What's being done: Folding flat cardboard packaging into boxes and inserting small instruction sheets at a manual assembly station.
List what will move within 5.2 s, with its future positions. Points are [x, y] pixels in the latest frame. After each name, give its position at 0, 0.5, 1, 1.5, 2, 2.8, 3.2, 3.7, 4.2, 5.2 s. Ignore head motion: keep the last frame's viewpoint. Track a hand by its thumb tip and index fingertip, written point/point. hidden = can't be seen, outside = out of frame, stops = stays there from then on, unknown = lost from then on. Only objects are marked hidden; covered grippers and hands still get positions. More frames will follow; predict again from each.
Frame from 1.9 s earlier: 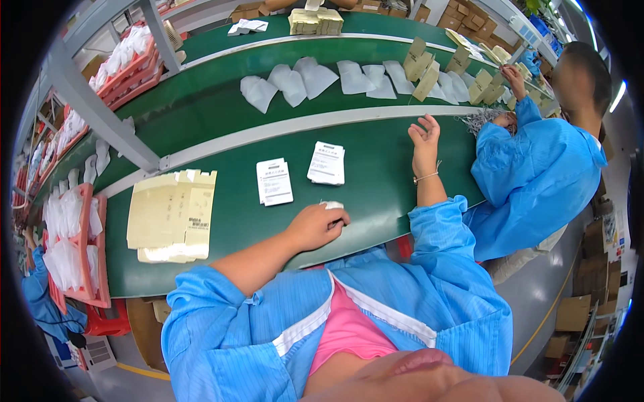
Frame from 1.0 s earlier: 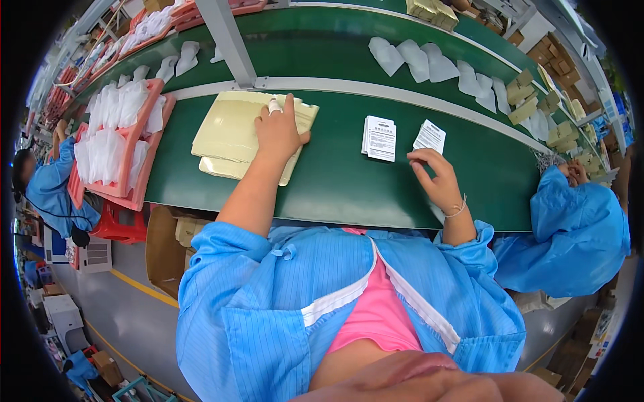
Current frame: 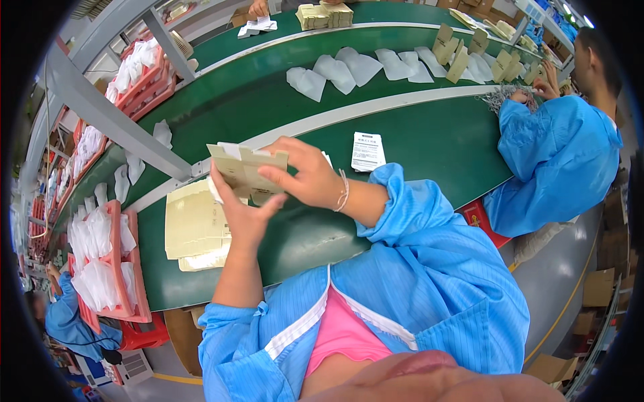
cream cardboard box: [247, 171] [249, 185] [259, 189] [259, 186] [240, 198] [219, 173] [244, 178] [286, 69] [255, 83] [255, 83]
cream cardboard box: hidden hidden hidden hidden hidden hidden [215, 211] [231, 193] [244, 193] [243, 171]
white instruction sheet: [319, 174] [319, 174] [319, 174] [319, 174] [319, 174] [315, 169] [276, 133] hidden hidden hidden
left hand: [267, 184]/[218, 161] [273, 199]/[230, 174] [277, 204]/[242, 188] [278, 199]/[236, 195] [277, 195]/[219, 183] [248, 168]/[230, 153] [281, 185]/[261, 153] [251, 189]/[229, 158] [262, 192]/[204, 149] [266, 194]/[242, 149]
right hand: [264, 181]/[257, 157] [256, 208]/[242, 169] [259, 191]/[234, 169] [260, 195]/[241, 182] [266, 203]/[239, 179] [332, 186]/[319, 175] [288, 136]/[279, 127] [303, 68]/[304, 59] [266, 215]/[249, 130] [256, 204]/[251, 126]

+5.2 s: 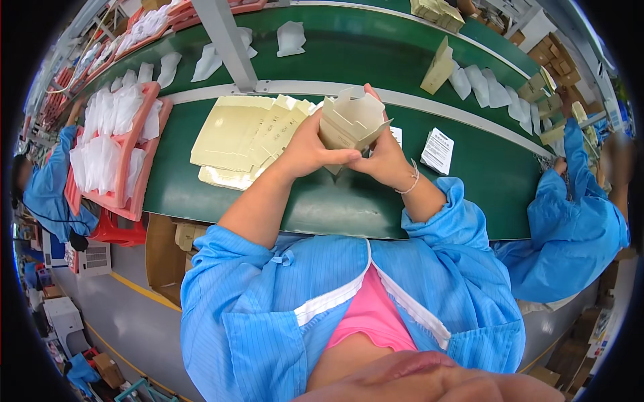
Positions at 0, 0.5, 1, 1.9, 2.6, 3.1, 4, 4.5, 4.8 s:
cream cardboard box: [352, 123] [345, 130] [343, 135] [350, 146] [337, 81] [346, 83] [422, 58] stops
cream cardboard box: [290, 129] [290, 129] [290, 129] [290, 129] [290, 129] [290, 129] [297, 113] [356, 114] [347, 115]
white instruction sheet: [395, 137] hidden hidden hidden [382, 137] [394, 122] hidden hidden hidden
left hand: [357, 154]/[346, 102] [352, 150]/[351, 124] [358, 149]/[341, 109] [363, 158]/[359, 124] [338, 103]/[308, 71] [340, 106]/[330, 78] [325, 131]/[319, 80] [365, 152]/[343, 76] [360, 144]/[348, 96]
right hand: [341, 158]/[368, 87] [366, 129]/[362, 90] [354, 138]/[344, 119] [361, 137]/[351, 123] [381, 159]/[375, 133] [411, 129]/[408, 123] [420, 58]/[437, 43] [366, 115]/[393, 59] [364, 105]/[391, 57]

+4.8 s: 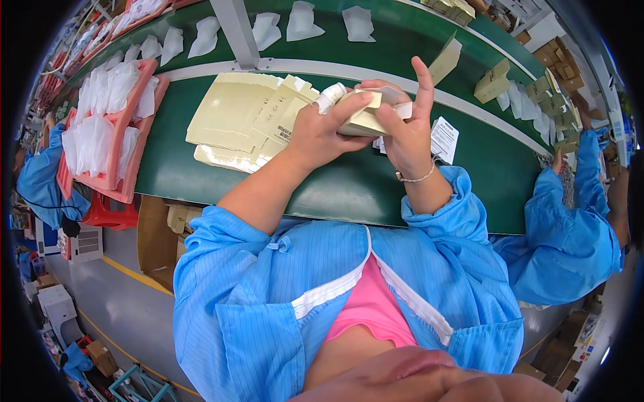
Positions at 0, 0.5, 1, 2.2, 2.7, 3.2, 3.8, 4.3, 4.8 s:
cream cardboard box: [364, 114] [361, 118] [377, 86] [367, 83] [394, 42] [441, 59] stops
cream cardboard box: [284, 115] [284, 115] [284, 115] [284, 115] [295, 104] [305, 110] [315, 125] [303, 138] [307, 129]
white instruction sheet: [393, 143] [393, 143] [393, 143] [427, 93] hidden hidden hidden hidden hidden
left hand: [370, 142]/[365, 94] [367, 142]/[352, 79] [356, 104]/[319, 53] [357, 111]/[347, 72] [322, 103]/[319, 60] [313, 114]/[319, 63] [319, 112]/[327, 64] [311, 120]/[319, 73] [319, 109]/[311, 63]
right hand: [382, 106]/[410, 58] [373, 115]/[361, 88] [377, 133]/[385, 98] [432, 100]/[428, 88] [406, 53]/[410, 46] [425, 85]/[430, 69] [400, 253]/[398, 248] [426, 251]/[425, 245] [419, 250]/[419, 244]

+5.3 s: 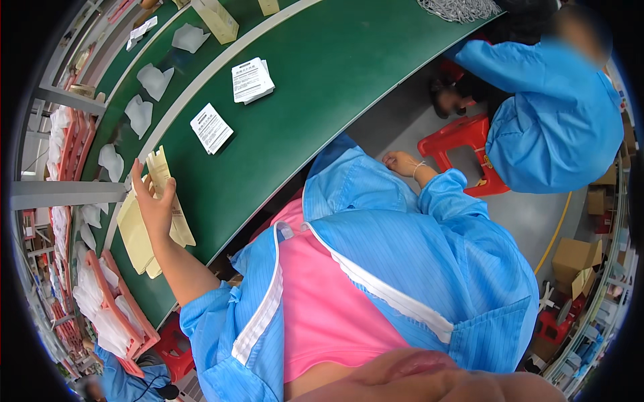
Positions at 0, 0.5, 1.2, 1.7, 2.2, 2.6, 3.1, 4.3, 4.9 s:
cream cardboard box: [169, 199] [173, 199] [176, 199] [180, 197] [180, 193] [183, 191] [181, 184] [135, 198] [115, 169]
large open brown carton: hidden [418, 115] [435, 137] [430, 160] [436, 162] [439, 167] [443, 149] hidden hidden
left hand: [169, 179]/[137, 160] [176, 179]/[146, 158] [185, 180]/[157, 156] [192, 181]/[164, 155] [192, 184]/[162, 158] [195, 182]/[165, 155] [192, 179]/[160, 154] [191, 188]/[137, 159] [192, 163]/[134, 141]
right hand: [390, 165]/[384, 162] [399, 173]/[395, 170] [434, 196]/[431, 192] [449, 190]/[446, 182] [466, 175]/[471, 167] [466, 187]/[470, 179] [459, 166]/[460, 158] [232, 147]/[207, 91] [145, 162]/[135, 113]

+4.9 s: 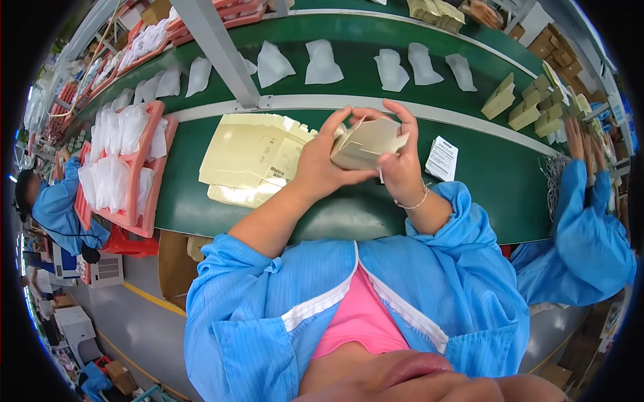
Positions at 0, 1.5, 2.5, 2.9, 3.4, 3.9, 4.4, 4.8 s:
cream cardboard box: [366, 144] [339, 123] [360, 147] [346, 131] [417, 67] [414, 75] stops
cream cardboard box: [280, 156] [280, 156] [280, 156] [280, 156] [295, 145] [322, 148] [337, 140] [335, 129]
white instruction sheet: hidden [390, 161] [397, 124] hidden hidden hidden hidden hidden
left hand: [370, 181]/[346, 107] [351, 140]/[335, 110] [362, 169]/[360, 133] [356, 157]/[345, 118] [327, 153]/[324, 108] [347, 145]/[302, 83] [351, 163]/[330, 99] [350, 149]/[315, 106]
right hand: [369, 157]/[385, 101] [384, 187]/[373, 162] [420, 110]/[410, 107] [367, 128]/[366, 116] [422, 71]/[427, 63] [348, 162]/[350, 111] [332, 173]/[362, 101] [345, 147]/[369, 95]

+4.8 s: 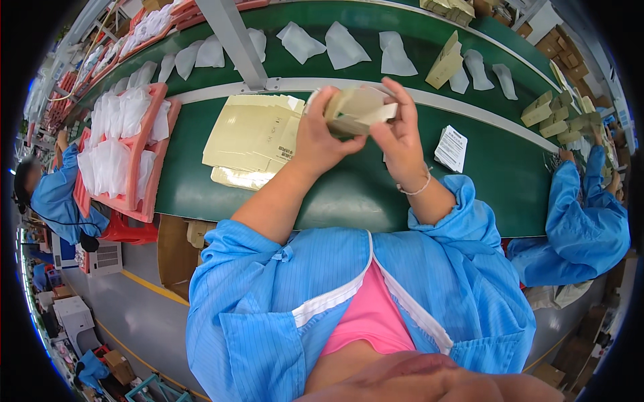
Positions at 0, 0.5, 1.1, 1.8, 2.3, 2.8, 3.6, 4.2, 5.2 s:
cream cardboard box: [357, 111] [360, 124] [360, 120] [362, 103] [379, 122] [417, 56] [441, 61] stops
cream cardboard box: hidden hidden [284, 136] [284, 136] [284, 136] [314, 127] [379, 130] [366, 128] [355, 134]
white instruction sheet: [404, 151] [404, 151] [404, 151] [402, 145] [399, 105] hidden hidden hidden hidden
left hand: [364, 134]/[332, 89] [368, 146]/[354, 107] [369, 141]/[336, 86] [360, 127]/[349, 95] [369, 147]/[367, 112] [331, 135]/[330, 97] [372, 168]/[353, 85] [369, 150]/[365, 115] [372, 152]/[355, 105]
right hand: [363, 130]/[387, 80] [368, 124]/[359, 94] [379, 133]/[379, 96] [409, 171]/[402, 151] [414, 104]/[410, 93] [423, 58]/[428, 51] [364, 156]/[395, 80] [401, 120]/[387, 77] [370, 136]/[360, 107]

